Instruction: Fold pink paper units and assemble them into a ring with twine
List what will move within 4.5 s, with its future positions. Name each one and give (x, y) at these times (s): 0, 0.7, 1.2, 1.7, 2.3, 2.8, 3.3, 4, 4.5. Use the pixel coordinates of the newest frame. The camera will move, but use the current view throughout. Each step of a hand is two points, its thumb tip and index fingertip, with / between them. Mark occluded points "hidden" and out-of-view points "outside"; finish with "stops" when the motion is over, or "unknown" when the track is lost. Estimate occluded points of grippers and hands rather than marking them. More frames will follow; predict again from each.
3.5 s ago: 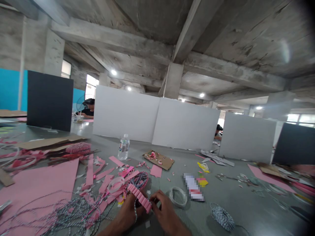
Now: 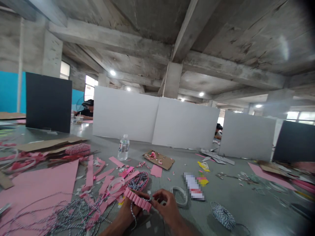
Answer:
blue-and-white twine strand: (133, 213) (134, 214) (137, 214) (139, 211) (139, 210) (138, 208) (139, 206) stops
left hand: (147, 200)/(146, 202) (149, 204)/(147, 202) (149, 207)/(147, 204) unknown
right hand: (154, 201)/(152, 199) (152, 203)/(151, 202) (154, 206)/(151, 204) (153, 201)/(150, 203) (149, 204)/(152, 192) (155, 199)/(151, 202) (154, 202)/(148, 205) (154, 199)/(147, 193) (154, 200)/(149, 201)

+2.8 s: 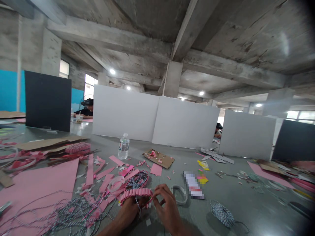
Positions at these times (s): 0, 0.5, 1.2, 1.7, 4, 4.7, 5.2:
blue-and-white twine strand: (138, 206) (139, 205) (140, 204) (141, 205) (138, 207) (140, 210) (138, 215)
left hand: (145, 195)/(146, 203) (146, 196)/(144, 205) (146, 196)/(145, 205) (146, 198)/(148, 203) (150, 196)/(146, 206) (150, 202)/(149, 209) (148, 202)/(148, 206)
right hand: (154, 198)/(151, 201) (153, 200)/(148, 203) (154, 198)/(147, 191) (154, 199)/(149, 199) (154, 197)/(150, 200) (153, 198)/(152, 201) (154, 195)/(153, 198)

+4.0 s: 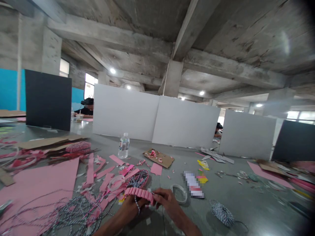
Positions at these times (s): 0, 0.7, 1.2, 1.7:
blue-and-white twine strand: (138, 206) (140, 209) (138, 214) (138, 215)
left hand: (150, 195)/(146, 205) (150, 201)/(149, 208) (148, 201)/(148, 205) (145, 203)/(145, 208)

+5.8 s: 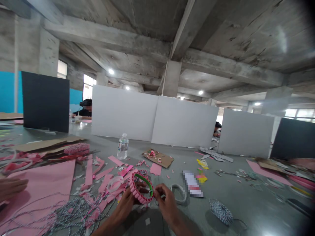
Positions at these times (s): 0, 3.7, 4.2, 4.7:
ring of pink paper rolls: (141, 187) outside (69, 193) (94, 171)
blue-and-white twine strand: (152, 192) (97, 138) (107, 224) (109, 210)
left hand: (140, 186)/(148, 187) (71, 157)/(68, 147) (96, 203)/(94, 188) (104, 179)/(105, 178)
right hand: (154, 190)/(154, 194) (159, 174)/(156, 177) (106, 223)/(99, 216) (113, 224)/(107, 216)

